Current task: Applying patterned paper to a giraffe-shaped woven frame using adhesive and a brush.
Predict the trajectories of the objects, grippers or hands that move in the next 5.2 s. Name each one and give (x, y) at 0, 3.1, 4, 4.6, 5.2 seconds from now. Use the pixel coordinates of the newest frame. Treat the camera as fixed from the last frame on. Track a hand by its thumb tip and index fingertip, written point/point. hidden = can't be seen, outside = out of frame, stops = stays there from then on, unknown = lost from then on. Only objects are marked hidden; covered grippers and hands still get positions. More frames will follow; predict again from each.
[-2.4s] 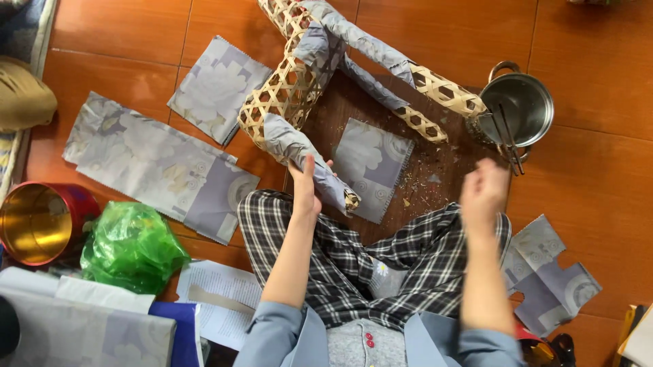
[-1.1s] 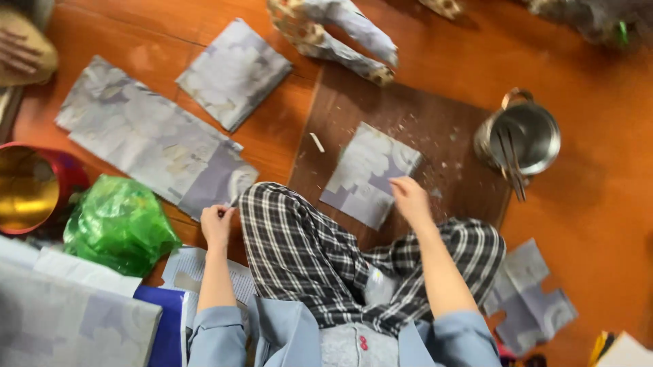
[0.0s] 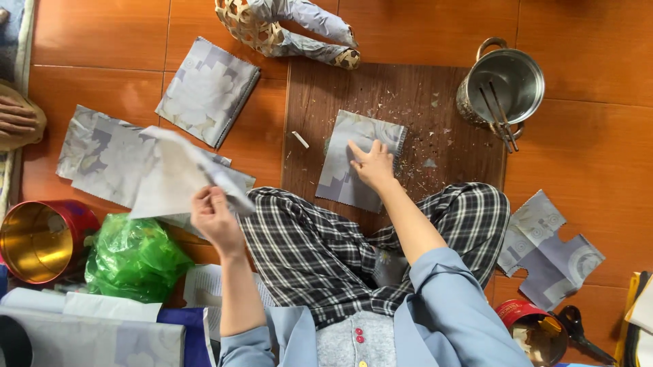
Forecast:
long strip of floral patterned paper: (187, 178) (356, 132) stops
pair of dark glue chopsticks: (499, 117) hidden (438, 126) (441, 139) (434, 122)
left hand: (212, 189)/(216, 188) (288, 160)/(281, 151) (290, 157)/(284, 150) (290, 155)/(282, 149) (286, 158)/(279, 151)
right hand: (352, 164)/(350, 143) (380, 182)/(371, 181) (423, 145)/(421, 147) (424, 155)/(422, 155) (410, 167)/(424, 140)

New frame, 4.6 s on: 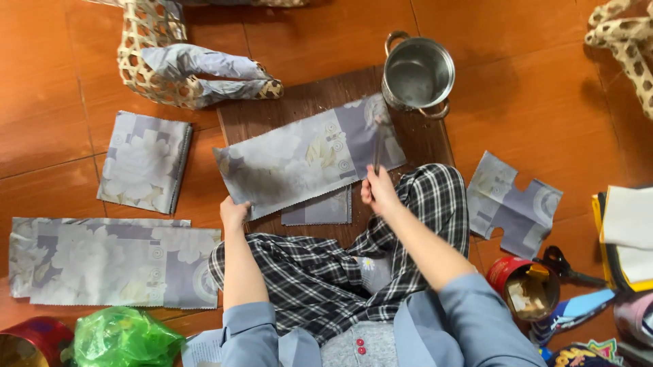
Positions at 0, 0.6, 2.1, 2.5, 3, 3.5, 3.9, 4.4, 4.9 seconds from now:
giraffe-shaped woven bamboo frame: (165, 51) (165, 51) (165, 51) (165, 51) (165, 51) (165, 51) (165, 51) (165, 51) (129, 46)
long strip of floral patterned paper: (309, 158) (302, 161) (290, 158) (288, 154) (296, 153) (297, 153) (285, 155) (257, 175) (257, 175)
pair of dark glue chopsticks: (379, 148) (366, 136) (251, 195) (238, 173) (320, 198) (335, 141) (408, 90) (402, 100) (402, 100)
left hand: (248, 202)/(239, 198) (246, 206)/(237, 201) (249, 204)/(249, 196) (242, 196)/(244, 197) (240, 196)/(243, 199) (234, 196)/(234, 198) (217, 202)/(212, 195) (209, 194)/(189, 189) (252, 123)/(236, 120)
right hand: (370, 165)/(369, 165) (361, 180)/(366, 151) (302, 210)/(277, 198) (279, 194)/(259, 175) (332, 219)/(330, 204) (353, 168)/(351, 162) (434, 127)/(436, 124) (292, 63)/(294, 68) (219, 103)/(193, 75)

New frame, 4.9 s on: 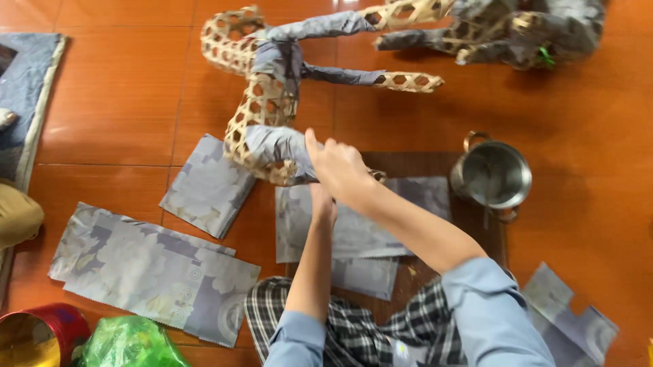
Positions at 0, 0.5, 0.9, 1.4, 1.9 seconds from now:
giraffe-shaped woven bamboo frame: (270, 100) (417, 199) (381, 188) (388, 209) (373, 198)
left hand: (335, 179)/(318, 170) (352, 268)/(360, 266) (353, 275)/(348, 260) (357, 292)/(347, 262) outside
right hand: (323, 160)/(310, 133) (401, 300)/(403, 268) (407, 291)/(402, 265) (414, 300)/(410, 272) (467, 286)/(465, 272)

